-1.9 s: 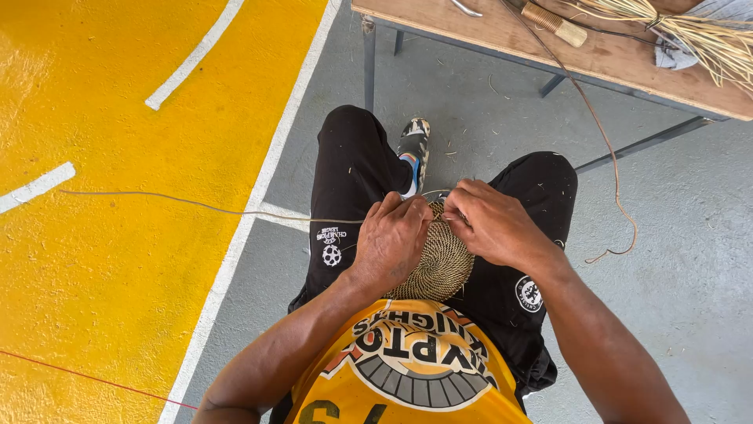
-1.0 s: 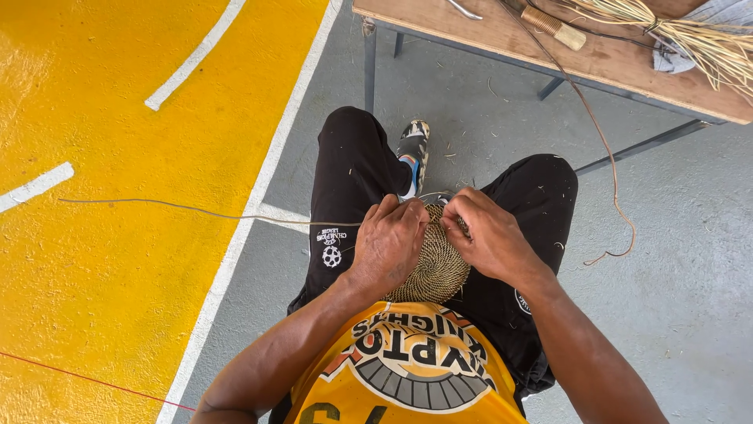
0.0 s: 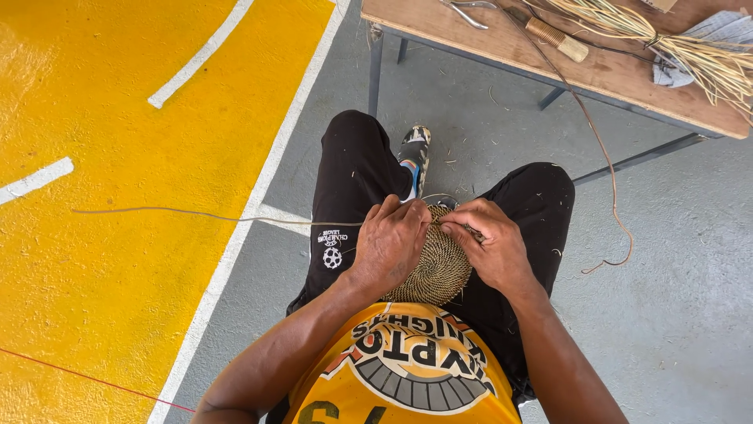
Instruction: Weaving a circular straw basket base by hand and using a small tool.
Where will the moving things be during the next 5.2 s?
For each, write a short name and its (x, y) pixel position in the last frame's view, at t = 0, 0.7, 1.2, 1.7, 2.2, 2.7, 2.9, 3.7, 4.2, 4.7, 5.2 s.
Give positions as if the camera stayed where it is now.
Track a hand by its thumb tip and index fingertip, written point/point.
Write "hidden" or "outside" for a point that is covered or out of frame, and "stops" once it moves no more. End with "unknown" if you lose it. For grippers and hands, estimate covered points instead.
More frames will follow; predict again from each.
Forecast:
blue-handled awl: (474, 232) (470, 219) (468, 219) (476, 221) (479, 233) (474, 230) (475, 227) (493, 226) hidden hidden hidden
long brown core reed: (247, 219) (231, 213) (239, 213) (239, 217) (237, 220) (234, 220) (232, 220) (243, 222) (247, 220) (260, 208) (258, 211)
right hand: (444, 229)/(443, 218) (447, 223)/(451, 222) (445, 224)/(450, 220) (447, 222)/(449, 219) (449, 226)/(453, 229) (445, 230)/(445, 220) (446, 230)/(445, 224) (461, 220)/(459, 213) (447, 225)/(445, 215) (451, 219)/(454, 213) (447, 230)/(451, 221)

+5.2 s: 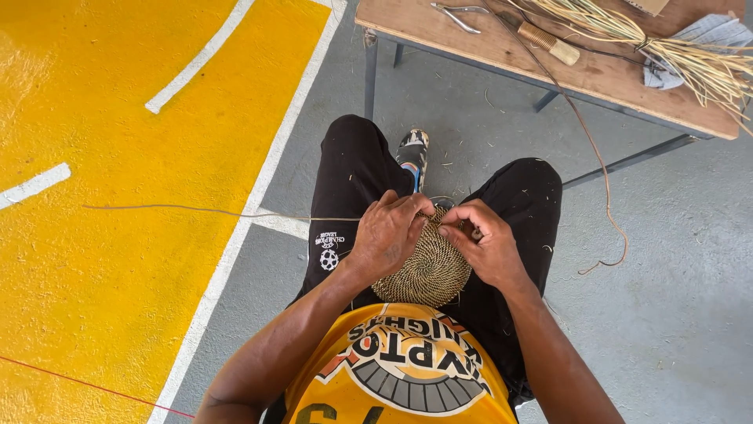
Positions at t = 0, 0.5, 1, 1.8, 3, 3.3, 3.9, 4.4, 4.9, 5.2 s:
long brown core reed: (253, 216) (250, 222) (254, 223) (270, 220) (279, 205) (267, 207) (264, 214) (273, 212) (285, 209) (300, 200)
left hand: (423, 220)/(425, 214) (421, 220)/(421, 214) (421, 220)/(421, 219) (424, 223)/(424, 217) (432, 222)/(434, 210) (424, 222)/(430, 212) (425, 213)/(429, 203) (429, 219)/(430, 208) (441, 226)/(437, 220) (450, 234)/(438, 219)
right hand: (441, 231)/(445, 222) (437, 226)/(441, 217) (441, 225)/(440, 218) (441, 225)/(440, 218) (452, 221)/(458, 224) (445, 223)/(447, 221) (443, 228)/(449, 223) (442, 232)/(448, 227) (463, 216)/(465, 216) (465, 221)/(464, 215)

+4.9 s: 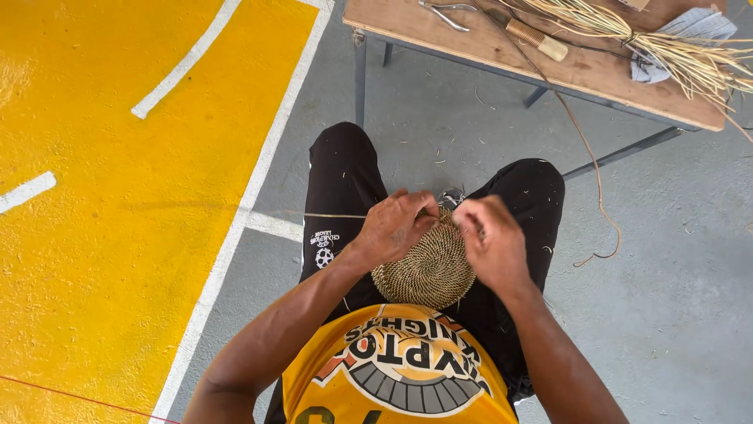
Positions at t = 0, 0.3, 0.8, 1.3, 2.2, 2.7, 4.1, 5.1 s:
long brown core reed: (277, 212) (292, 203) (265, 165) (217, 179) (229, 168) (231, 154) (222, 159) (287, 194)
left hand: (435, 225)/(431, 220) (445, 233)/(432, 219) (431, 216)/(428, 217) (424, 228)/(418, 202) (435, 233)/(427, 211) (433, 233)/(427, 207) (438, 229)/(425, 213) (429, 217)/(413, 204)
right hand: (457, 215)/(458, 215) (459, 220)/(458, 214) (437, 227)/(446, 220) (441, 223)/(447, 220) (445, 224)/(445, 219) (455, 226)/(447, 217) (456, 235)/(441, 216) (495, 213)/(496, 204)

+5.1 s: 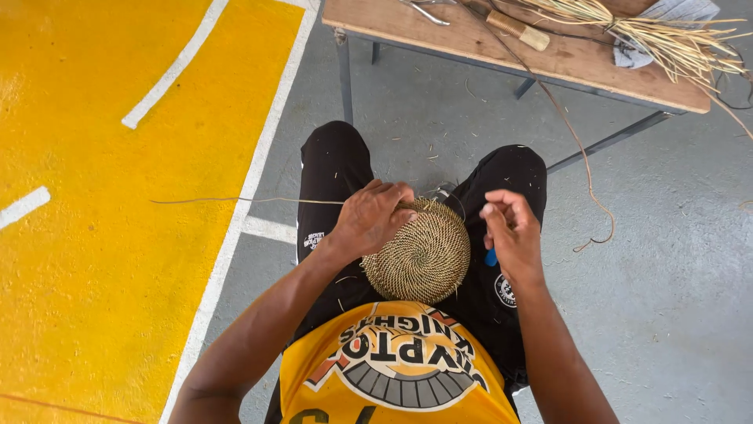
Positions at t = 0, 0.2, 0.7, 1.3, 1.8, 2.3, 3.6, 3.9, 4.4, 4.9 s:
blue-handled awl: (492, 250) (508, 250) (471, 232) (456, 236) (469, 231) (477, 227) (471, 225) (471, 224) (478, 225) (483, 225)
long brown core reed: (277, 199) (271, 194) (250, 159) (223, 191) (263, 218) (267, 184) (246, 218) (227, 198) (298, 217) (297, 218)
left hand: (419, 215)/(404, 203) (418, 214)/(406, 207) (427, 217)/(420, 201) (414, 225)/(405, 206) (412, 220)/(400, 215) (421, 229)/(396, 213) (431, 223)/(400, 217) (433, 225)/(403, 216) (424, 220)/(412, 207) (432, 222)/(436, 216)
right hand: (486, 208)/(486, 198) (482, 242)/(483, 233) (444, 221)/(452, 216) (434, 225)/(445, 224) (446, 222)/(446, 219) (442, 237)/(448, 209) (434, 238)/(441, 205) (435, 242)/(440, 206) (451, 226)/(447, 205) (456, 221)/(461, 222)

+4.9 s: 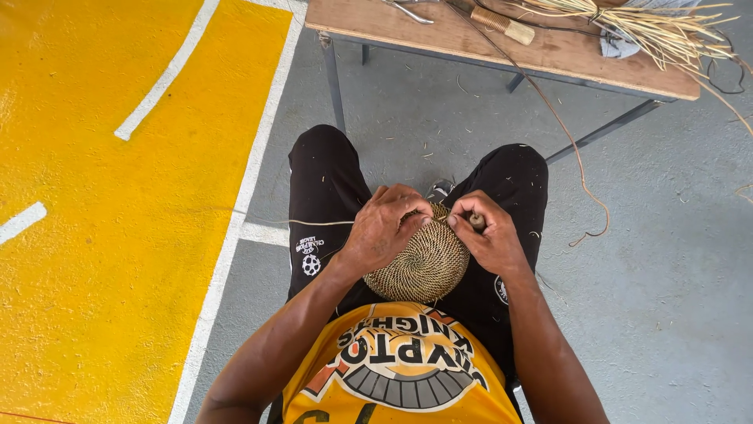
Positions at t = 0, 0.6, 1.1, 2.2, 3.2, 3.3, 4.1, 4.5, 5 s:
round woven straw basket base: (415, 252) (413, 251) (422, 257) (423, 258) (419, 254) (414, 250) (401, 251) (403, 259) (399, 261)
blue-handled awl: (476, 220) (498, 229) (488, 241) (488, 237) (481, 212) (478, 195) (443, 186) stops
wooden-handled knife: (495, 21) (495, 21) (495, 21) (495, 21) (495, 21) (495, 21) (508, 1) outside outside
long brown core reed: (288, 221) (261, 220) (285, 212) (288, 214) (282, 212) (283, 218) (214, 228) (221, 207) (220, 204)
left hand: (425, 220)/(428, 214) (424, 222)/(423, 208) (417, 234)/(420, 228) (420, 234)/(422, 232) (426, 225)/(424, 220) (418, 216)/(415, 212) (387, 195)/(387, 194) (396, 201)/(389, 197) (389, 190)/(381, 193)
right hand: (449, 218)/(454, 218) (483, 241)/(481, 212) (473, 254)/(466, 236) (475, 250)/(467, 232) (468, 235)/(456, 207) (474, 203)/(468, 175) (515, 19)/(515, 3) outside outside

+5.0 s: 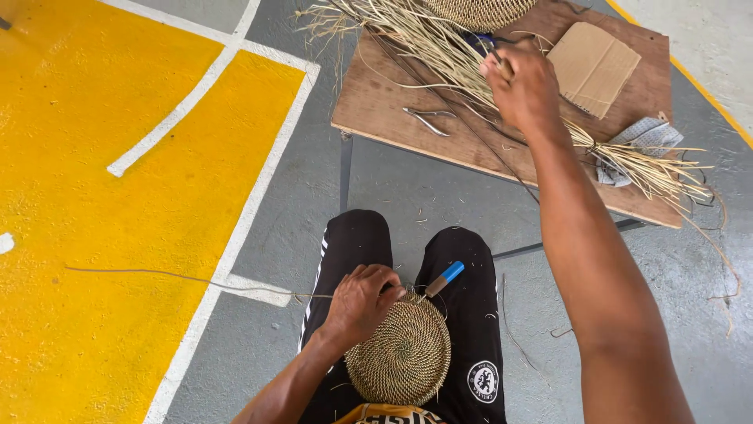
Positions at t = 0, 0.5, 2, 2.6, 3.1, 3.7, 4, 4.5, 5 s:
wooden-handled knife: (501, 66) (504, 173) (563, 129) (529, 287) (534, 330) (551, 348) (539, 358) (544, 361) (603, 363)
thin pale straw strand: hidden (438, 126) (158, 155) (383, 282) (435, 311) (398, 344) (401, 345) (398, 342) (394, 340)
left hand: (400, 290)/(392, 290) (472, 160)/(473, 152) (118, 151)/(141, 162) (467, 287)/(458, 282) (481, 304)/(482, 309) (487, 340)/(483, 356) (489, 343)/(486, 359) (482, 347)/(480, 362) (464, 347)/(466, 362)
right hand: (483, 67)/(495, 71) (487, 171)/(484, 162) (540, 130)/(545, 118) (493, 278)/(493, 268) (517, 316)/(503, 304) (521, 325)/(528, 311) (510, 332)/(517, 319) (513, 333)/(523, 320) (593, 319)/(598, 311)

